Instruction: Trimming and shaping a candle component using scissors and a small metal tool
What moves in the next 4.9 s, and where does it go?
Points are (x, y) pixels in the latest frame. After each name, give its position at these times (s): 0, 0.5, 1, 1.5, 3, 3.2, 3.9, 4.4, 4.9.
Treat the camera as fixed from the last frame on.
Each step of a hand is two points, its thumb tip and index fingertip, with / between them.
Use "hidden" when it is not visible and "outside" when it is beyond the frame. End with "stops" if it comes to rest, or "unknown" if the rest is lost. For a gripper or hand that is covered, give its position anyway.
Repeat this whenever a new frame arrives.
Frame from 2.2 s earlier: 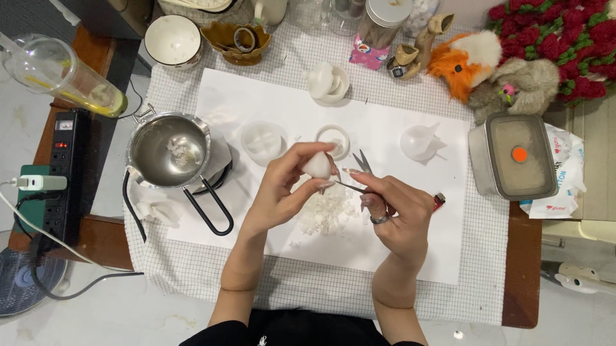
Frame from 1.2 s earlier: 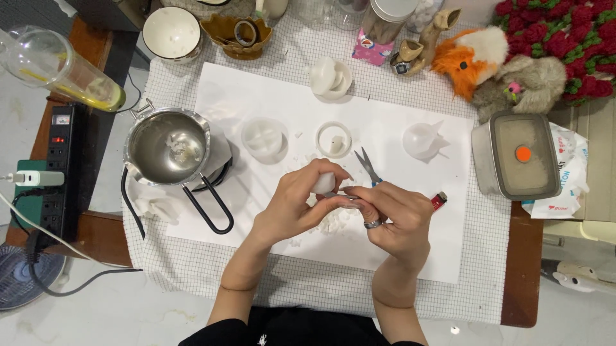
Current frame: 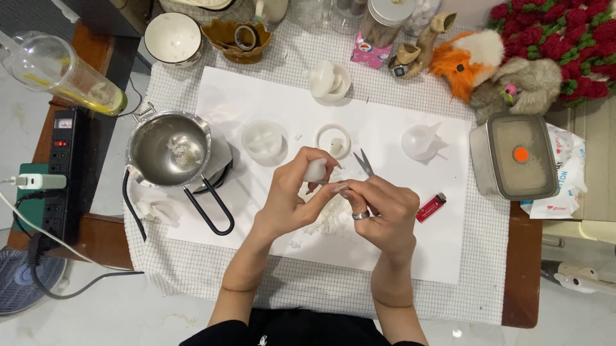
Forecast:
white wax candle figure: (316, 171) (316, 187) (316, 177) (314, 189) (320, 180) (320, 187) (309, 195) (313, 179) (326, 177)
small metal carving tool: (345, 186) (339, 191) (336, 191) (337, 198) (342, 192) (341, 198) (334, 189) (344, 182) (353, 180)
left hand: (342, 181)/(333, 165) (344, 190)/(335, 186) (343, 187)/(336, 170) (344, 196)/(337, 185) (343, 190)/(343, 170) (343, 194)/(339, 180) (335, 187)/(329, 187) (343, 185)/(321, 149) (343, 185)/(348, 153)
right hand: (345, 185)/(341, 190) (348, 192)/(344, 192) (344, 190)/(343, 194) (345, 196)/(342, 198) (344, 191)/(343, 196) (347, 193)/(346, 196) (339, 188)/(337, 189) (345, 183)/(343, 186) (359, 178)/(353, 182)

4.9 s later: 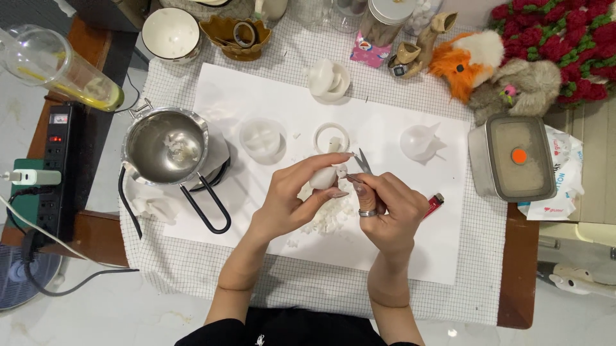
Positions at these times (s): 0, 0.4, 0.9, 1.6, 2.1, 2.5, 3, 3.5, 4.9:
white wax candle figure: (325, 177) (318, 172) (319, 189) (312, 192) (312, 190) (314, 186) (309, 195) (300, 201) (308, 199)
small metal carving tool: (352, 181) (345, 185) (343, 198) (339, 193) (341, 190) (341, 195) (339, 197) (326, 193) (333, 201)
left hand: (342, 185)/(348, 153) (342, 190)/(341, 149) (345, 198)/(341, 178) (338, 190)/(331, 178) (335, 189)/(330, 183) (339, 192)/(332, 172) (334, 194)/(326, 183) (322, 189)/(314, 181) (337, 210)/(323, 178)
right hand: (359, 179)/(352, 183) (353, 185)/(347, 188) (343, 195)/(341, 195) (341, 189)/(339, 188) (341, 190)/(338, 192) (344, 192)/(340, 191) (339, 194)/(337, 190) (330, 192)/(324, 194) (334, 199)/(331, 197)

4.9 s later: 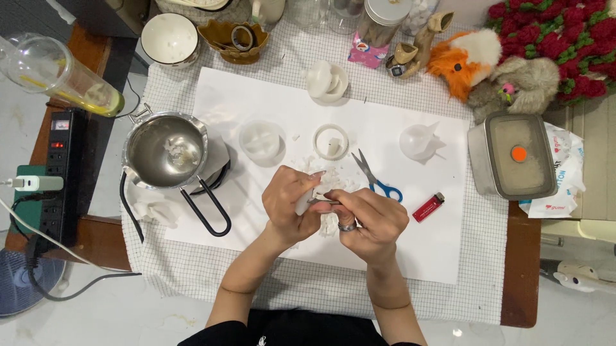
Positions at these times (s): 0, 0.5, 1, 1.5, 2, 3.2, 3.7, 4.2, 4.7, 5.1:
white wax candle figure: (304, 201) (302, 201) (309, 186) (303, 200) (300, 193) (300, 197) (311, 173) (317, 174) (313, 185) (307, 189)
small metal carving tool: (329, 202) (326, 194) (334, 195) (333, 199) (329, 190) (328, 193) (337, 180) (338, 186) (335, 195) (332, 195)
left hand: (334, 211)/(319, 179) (332, 193)/(318, 182) (334, 195)/(325, 170) (332, 199)/(322, 181) (325, 185)/(316, 178) (328, 191)/(316, 184) (307, 175)/(328, 165) (329, 184)/(329, 159) (334, 197)/(324, 168) (328, 196)/(317, 175)
right hand: (329, 200)/(328, 199) (332, 193)/(324, 197) (334, 193)/(333, 191) (333, 196)/(331, 196) (333, 189)/(327, 193) (332, 190)/(328, 189) (339, 180)/(331, 189) (341, 185)/(339, 183) (339, 193)/(338, 190) (330, 192)/(331, 185)

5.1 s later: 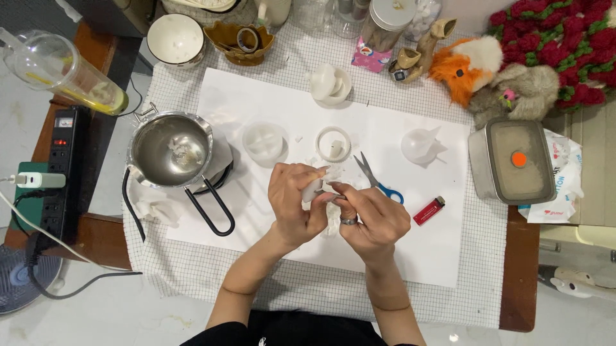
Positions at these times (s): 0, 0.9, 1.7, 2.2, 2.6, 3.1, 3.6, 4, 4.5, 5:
white wax candle figure: (312, 190) (309, 199) (315, 189) (310, 196) (305, 201) (302, 203) (320, 174) (314, 193) (309, 200) (308, 202)
left hand: (333, 197)/(322, 176) (335, 197)/(322, 185) (333, 203)/(331, 173) (327, 209)/(320, 180) (327, 202)/(315, 183) (324, 194)/(315, 187) (336, 198)/(331, 164) (336, 201)/(327, 179) (332, 204)/(318, 185) (329, 198)/(317, 191)
right hand: (336, 193)/(336, 187) (332, 196)/(331, 215) (333, 195)/(333, 196) (332, 202)/(333, 199) (332, 202)/(332, 194) (332, 197)/(329, 196) (345, 187)/(341, 188) (340, 198)/(338, 194) (333, 201)/(334, 192) (332, 198)/(333, 192)

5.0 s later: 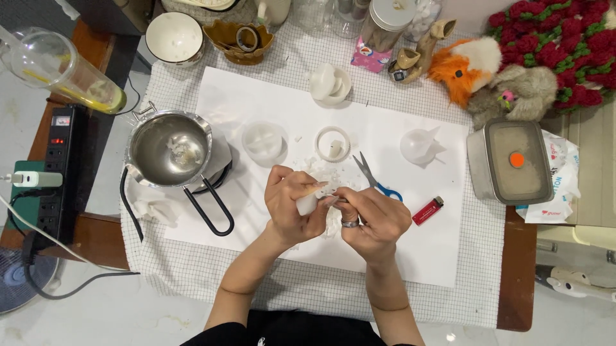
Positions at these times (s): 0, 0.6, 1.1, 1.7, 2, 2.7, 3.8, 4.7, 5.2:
white wax candle figure: (309, 202) (322, 167) (325, 171) (327, 176) (327, 181) (319, 191) (323, 163) (320, 181) (319, 182)
small metal carving tool: (340, 198) (336, 179) (345, 189) (343, 192) (346, 195) (347, 196) (338, 186) (345, 194) (345, 193)
left hand: (331, 198)/(318, 190) (317, 170)/(333, 162) (334, 188)/(328, 163) (340, 189)/(334, 178) (341, 190)/(330, 182) (340, 192)/(323, 191) (344, 189)/(326, 173) (339, 191)/(322, 186) (337, 189)/(319, 188)
right hand: (333, 197)/(334, 191) (339, 176)/(334, 188) (349, 186)/(350, 184) (348, 190)/(349, 186) (352, 194)/(350, 187) (345, 195)/(347, 189) (341, 186)/(342, 181) (344, 192)/(345, 187) (344, 191)/(344, 190)

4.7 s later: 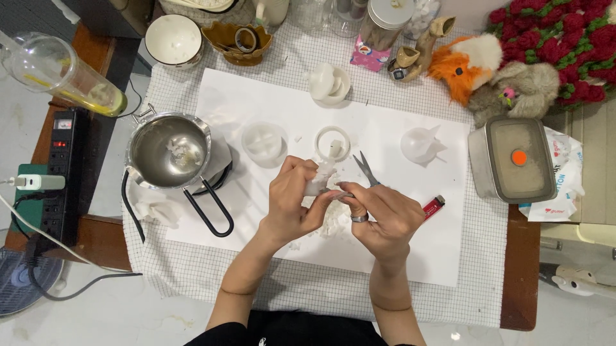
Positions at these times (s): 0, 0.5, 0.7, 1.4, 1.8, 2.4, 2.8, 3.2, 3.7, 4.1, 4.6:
white wax candle figure: (319, 181) (317, 182) (317, 182) (319, 162) (326, 166) (326, 179) (322, 183) (319, 184) (327, 178) (325, 160) (324, 168)
small metal carving tool: (343, 193) (343, 192) (344, 192) (351, 198) (340, 189) (345, 193) (343, 194) (341, 194) (344, 183) (340, 181) (340, 188)
left hand: (337, 190)/(320, 186) (336, 188)/(318, 187) (334, 188)/(316, 187) (343, 192)/(317, 171) (340, 186)/(329, 175) (339, 192)/(327, 185) (338, 189)/(324, 191) (333, 184)/(318, 195) (347, 185)/(328, 183) (346, 189)/(328, 168) (341, 184)/(325, 176)

